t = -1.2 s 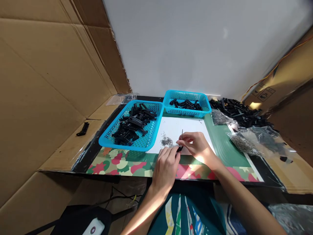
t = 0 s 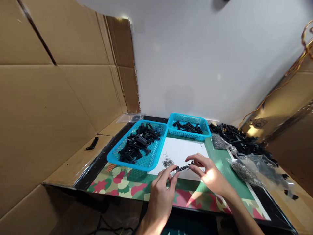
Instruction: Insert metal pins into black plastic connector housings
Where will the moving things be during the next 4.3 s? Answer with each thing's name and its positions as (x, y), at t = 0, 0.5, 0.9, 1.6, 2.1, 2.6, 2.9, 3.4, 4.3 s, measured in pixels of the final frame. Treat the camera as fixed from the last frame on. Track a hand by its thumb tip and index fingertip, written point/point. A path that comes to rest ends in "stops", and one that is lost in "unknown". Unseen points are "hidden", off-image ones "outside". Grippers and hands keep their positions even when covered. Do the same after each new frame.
black plastic connector housing: (183, 168) (186, 141) (201, 131) hidden hidden hidden hidden hidden hidden
black plastic connector housing: hidden hidden hidden (141, 137) (170, 159) (180, 174) (178, 173) (180, 175) (186, 171)
thin metal pin tool: hidden hidden hidden hidden hidden (197, 165) (193, 177) (198, 175) (207, 175)
left hand: (176, 171)/(177, 167) (159, 150)/(161, 149) (148, 146)/(144, 143) (146, 136)/(144, 137) (173, 161)/(175, 159) (177, 164)/(176, 163) (187, 171)/(184, 165) (192, 174)/(189, 176) (191, 176)/(192, 162)
right hand: (189, 164)/(185, 162) (191, 142)/(192, 144) (198, 130)/(199, 131) (190, 159)/(192, 159) (186, 163)/(187, 163) (192, 166)/(191, 166) (190, 177)/(188, 169) (192, 176)/(190, 169) (197, 171)/(197, 173)

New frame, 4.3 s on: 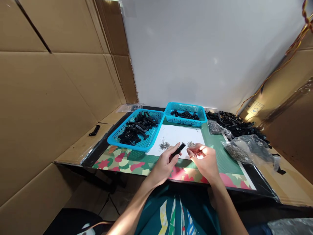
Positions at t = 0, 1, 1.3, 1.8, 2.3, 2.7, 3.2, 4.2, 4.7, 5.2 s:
black plastic connector housing: (178, 151) (177, 150) (176, 150) (178, 152) (179, 153) (179, 153) (180, 155) (175, 150) (173, 153) (171, 154)
thin metal pin tool: (197, 153) (189, 152) (184, 157) (185, 161) (185, 163) (185, 163) (186, 165) (180, 151) (177, 144) (178, 141)
left hand: (181, 155)/(184, 144) (180, 157)/(180, 147) (177, 158)/(180, 148) (177, 160)/(183, 150) (178, 162)/(183, 151) (179, 161)/(184, 151) (177, 163)/(185, 154) (173, 154)/(176, 152) (174, 154)/(176, 156) (173, 154)/(175, 159)
right hand: (187, 150)/(188, 152) (184, 152)/(183, 154) (182, 157)/(183, 165) (182, 161)/(185, 168) (184, 162)/(185, 170) (184, 164)/(184, 170) (185, 165)/(183, 171) (182, 143)/(178, 144) (175, 141)/(177, 146) (174, 144)/(175, 151)

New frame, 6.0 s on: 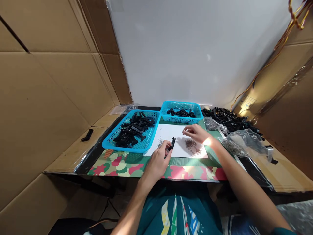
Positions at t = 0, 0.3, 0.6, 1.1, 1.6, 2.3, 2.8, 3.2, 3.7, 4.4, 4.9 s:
left hand: (171, 151)/(172, 149) (170, 151)/(171, 149) (174, 153)/(173, 152) (173, 152)/(178, 155) (176, 149)/(180, 150) (175, 143)/(174, 150) (170, 149)/(172, 140) (174, 152)/(178, 147) (173, 153)/(181, 147) (173, 152)/(179, 145) (174, 151)/(177, 146)
right hand: (182, 132)/(184, 137) (184, 134)/(185, 138) (191, 156)/(192, 156) (192, 156)/(192, 156) (183, 153)/(185, 152) (175, 147)/(176, 146) (180, 140)/(182, 142) (178, 143)/(180, 145) (180, 145)/(178, 146) (179, 144)/(178, 146) (184, 133)/(182, 136)

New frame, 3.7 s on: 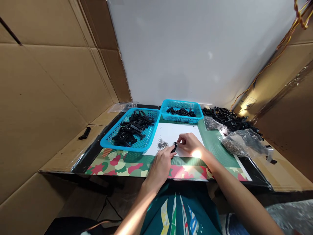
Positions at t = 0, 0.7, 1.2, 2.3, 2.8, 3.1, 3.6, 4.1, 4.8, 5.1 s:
black plastic connector housing: (174, 148) (173, 147) (173, 147) (173, 147) (173, 140) (186, 117) (197, 111) hidden hidden hidden
black plastic connector housing: hidden hidden hidden hidden hidden hidden hidden (140, 129) (178, 145) (175, 142)
left hand: (173, 152)/(180, 146) (172, 152)/(179, 144) (173, 150)/(176, 145) (174, 150)/(178, 145) (172, 148)/(171, 137) (150, 133)/(154, 133) (145, 137)/(143, 137) (145, 126)/(143, 130) (182, 153)/(185, 157) (180, 148)/(182, 149)
right hand: (180, 144)/(178, 145) (179, 143)/(177, 145) (183, 132)/(181, 135) (173, 134)/(177, 139) (175, 132)/(178, 139) (184, 111)/(185, 112) (194, 111)/(193, 111) (198, 150)/(200, 153) unknown

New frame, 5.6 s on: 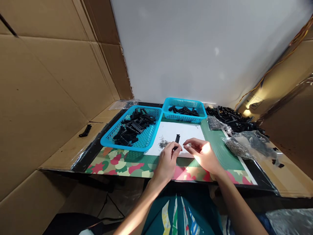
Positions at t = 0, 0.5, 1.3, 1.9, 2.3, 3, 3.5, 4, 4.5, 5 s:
black plastic connector housing: (177, 142) (176, 145) (177, 152) (178, 151) (177, 152) (177, 152) (177, 152) (176, 148) (179, 152) (181, 153)
left hand: (181, 146)/(182, 152) (177, 149)/(180, 152) (178, 155)/(181, 154) (177, 153)/(181, 152) (177, 154)/(180, 155) (178, 154)/(181, 153) (177, 155)/(181, 152) (179, 157)/(176, 144) (178, 154)/(182, 161) (180, 155)/(186, 156)
right hand: (185, 146)/(184, 147) (185, 147)/(186, 149) (184, 150)/(184, 151) (185, 149)/(184, 150) (185, 150)/(184, 151) (183, 150)/(184, 151) (184, 151)/(184, 153) (186, 150)/(185, 152) (188, 148)/(189, 150) (188, 153)/(189, 153)

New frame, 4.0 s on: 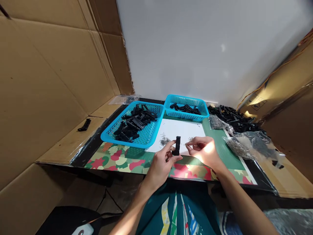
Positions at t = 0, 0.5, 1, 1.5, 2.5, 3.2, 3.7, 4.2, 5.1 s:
black plastic connector housing: (177, 146) (181, 150) (182, 151) (182, 151) (182, 151) (182, 150) (177, 148) (166, 137) (160, 135)
thin metal pin tool: (190, 142) (190, 142) (190, 147) (189, 147) (194, 136) (191, 137) (191, 132) (177, 137) (169, 142)
left hand: (181, 155)/(178, 141) (180, 152)/(183, 159) (181, 153)/(187, 153) (182, 153)/(188, 151) (184, 153)/(186, 153) (183, 153)/(186, 150) (179, 149)/(182, 143) (164, 144)/(168, 144) (160, 144)/(164, 143)
right hand: (188, 148)/(186, 150) (189, 146)/(191, 148) (189, 150)/(190, 151) (189, 152)/(192, 153) (189, 139)/(188, 140) (184, 140)/(188, 146) (187, 134)/(186, 138) (176, 142)/(175, 143) (170, 147)/(169, 148)

